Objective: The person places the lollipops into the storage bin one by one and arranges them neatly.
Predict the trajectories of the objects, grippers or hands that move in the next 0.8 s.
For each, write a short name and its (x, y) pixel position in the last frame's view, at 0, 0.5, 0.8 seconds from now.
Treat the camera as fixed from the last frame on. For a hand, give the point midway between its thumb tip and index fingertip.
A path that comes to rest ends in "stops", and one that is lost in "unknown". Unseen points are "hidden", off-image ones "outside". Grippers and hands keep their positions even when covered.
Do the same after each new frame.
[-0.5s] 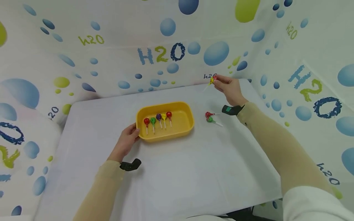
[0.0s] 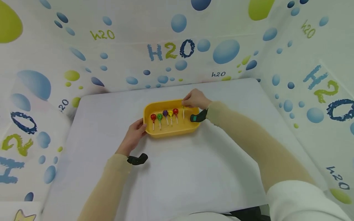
yellow lollipop: (184, 104) (181, 113) (181, 114)
right hand: (179, 103) (176, 110) (176, 110)

